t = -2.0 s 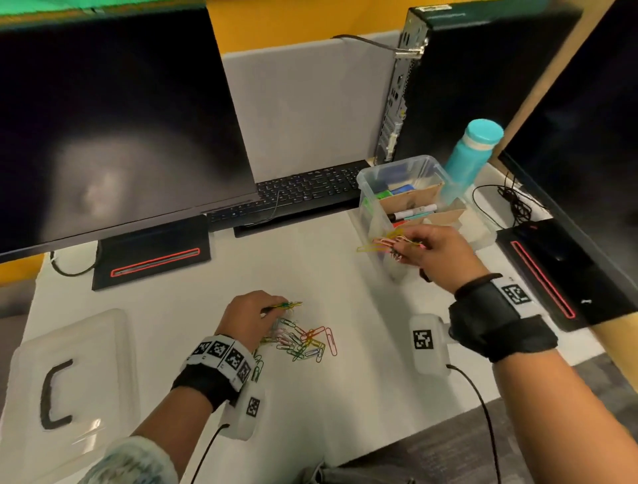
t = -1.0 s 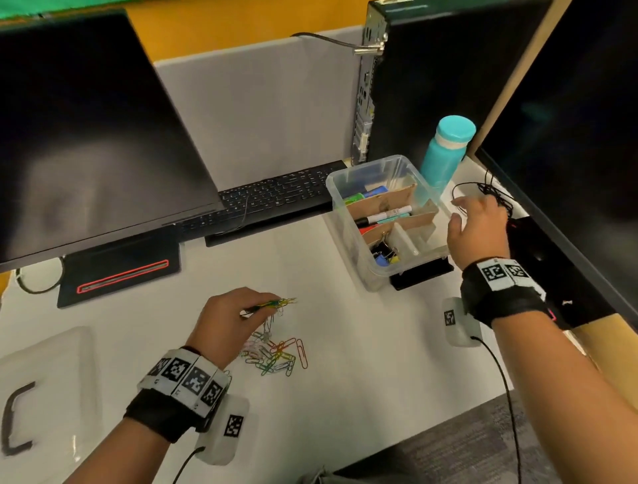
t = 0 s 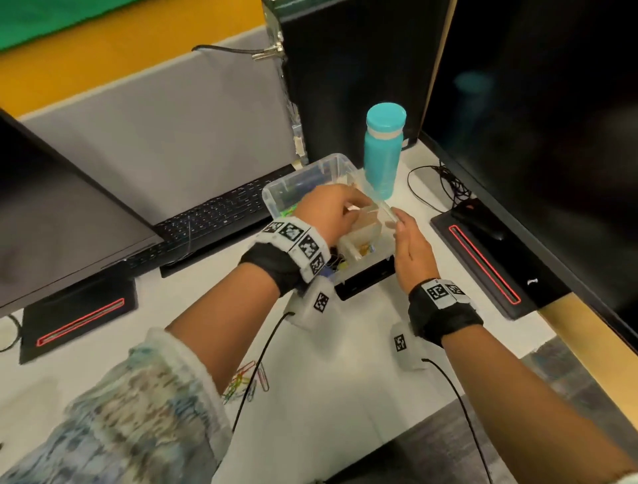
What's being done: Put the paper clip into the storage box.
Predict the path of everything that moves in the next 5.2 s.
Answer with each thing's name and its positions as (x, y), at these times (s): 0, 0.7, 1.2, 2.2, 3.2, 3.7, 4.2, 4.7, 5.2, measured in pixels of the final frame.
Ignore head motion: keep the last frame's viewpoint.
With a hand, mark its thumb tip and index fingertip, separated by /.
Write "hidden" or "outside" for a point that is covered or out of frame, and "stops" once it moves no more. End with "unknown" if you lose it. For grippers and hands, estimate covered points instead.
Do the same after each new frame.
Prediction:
bunch of green paper clips: hidden (189, 400) (188, 404) (210, 381) (194, 370) (196, 365) (348, 244) hidden hidden
left hand: (356, 210)/(370, 203) (161, 380)/(177, 344) (186, 440)/(172, 382) (189, 387)/(195, 374) (189, 379)/(192, 367) (190, 381)/(187, 370) (338, 252)/(342, 244) (369, 223)/(368, 226) (179, 344)/(188, 339)
right hand: (400, 224)/(393, 210) (235, 362)/(247, 332) (228, 421)/(247, 344) (246, 397)/(227, 385) (365, 233)/(371, 227) (376, 223)/(370, 209) (382, 250)/(393, 219) (380, 254)/(394, 219) (307, 306)/(314, 268)

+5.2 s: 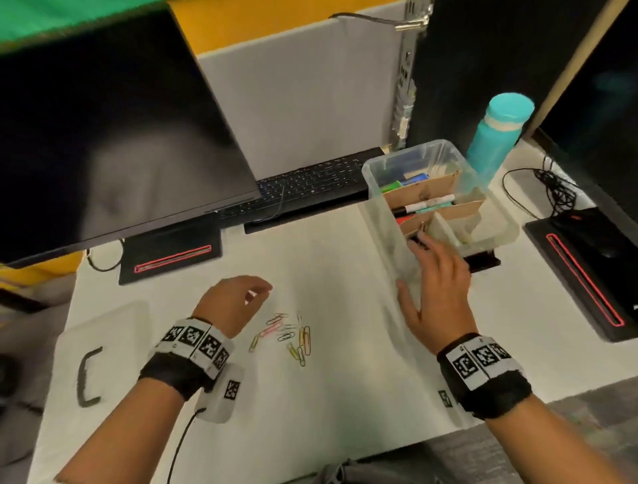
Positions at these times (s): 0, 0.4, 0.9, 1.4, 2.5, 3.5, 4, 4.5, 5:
bunch of pink paper clips: (271, 325) (271, 325) (271, 325) (274, 320) (241, 329) hidden hidden hidden hidden
bunch of yellow and orange paper clips: (302, 343) (302, 343) (288, 338) (292, 338) hidden hidden (306, 334) (315, 329) (325, 325)
dark green paper clip: (286, 336) (286, 336) (286, 336) (286, 336) (286, 336) (286, 336) (286, 336) (286, 336) (260, 328)
left hand: (267, 292)/(273, 290) (256, 350)/(243, 338) (248, 335)/(249, 333) (272, 321)/(275, 314) (233, 312)/(241, 312) (280, 335)/(275, 329) (249, 332)/(251, 342) (239, 339)/(251, 341) (272, 340)/(269, 329)
right hand: (401, 279)/(413, 244) (284, 359)/(313, 324) (300, 339)/(300, 326) (302, 342)/(299, 338) (289, 321)/(293, 316) (300, 355)/(306, 352) (302, 312)/(295, 323) (270, 315)/(280, 310) (314, 305)/(314, 316)

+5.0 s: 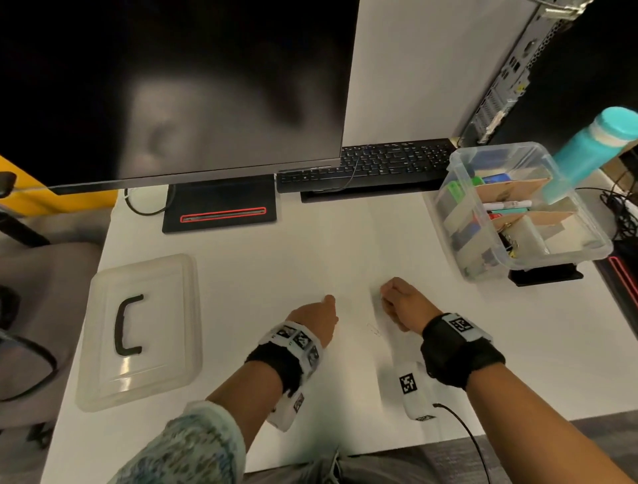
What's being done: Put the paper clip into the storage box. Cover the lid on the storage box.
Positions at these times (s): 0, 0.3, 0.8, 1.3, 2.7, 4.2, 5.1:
clear plastic lid with dark handle: (140, 328) (140, 328) (140, 328) (140, 328) (140, 328) (146, 323) (417, 243)
dark green paper clip: (319, 302) (309, 293) hidden hidden hidden hidden hidden
left hand: (331, 315)/(325, 304) (315, 282)/(307, 289) (330, 302)/(320, 320) (385, 303)/(381, 324) (578, 209)/(572, 211) (126, 333)/(84, 326) (375, 263)/(353, 221)
right hand: (383, 288)/(385, 299) (414, 284)/(409, 295) (377, 332)/(378, 325) (575, 216)/(579, 208) (587, 242)/(591, 218) (173, 335)/(193, 307) (492, 246)/(485, 224)

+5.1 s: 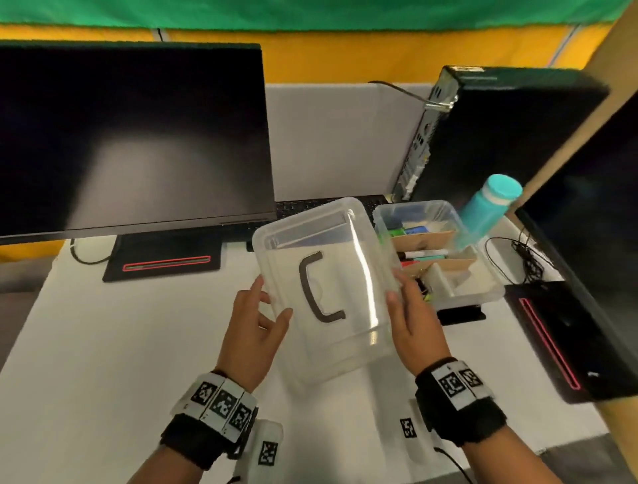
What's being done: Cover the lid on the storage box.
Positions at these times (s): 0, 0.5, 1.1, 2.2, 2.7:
clear plastic lid with dark handle: (327, 289) (436, 250) (437, 249) (441, 253) (431, 251)
left hand: (289, 308)/(270, 270) (404, 259)/(393, 235) (451, 301)/(449, 275) (460, 313)/(456, 296) (402, 226)/(373, 204)
right hand: (389, 291)/(387, 271) (491, 259)/(490, 249) (478, 255)/(477, 234) (479, 262)/(476, 241) (455, 251)/(472, 235)

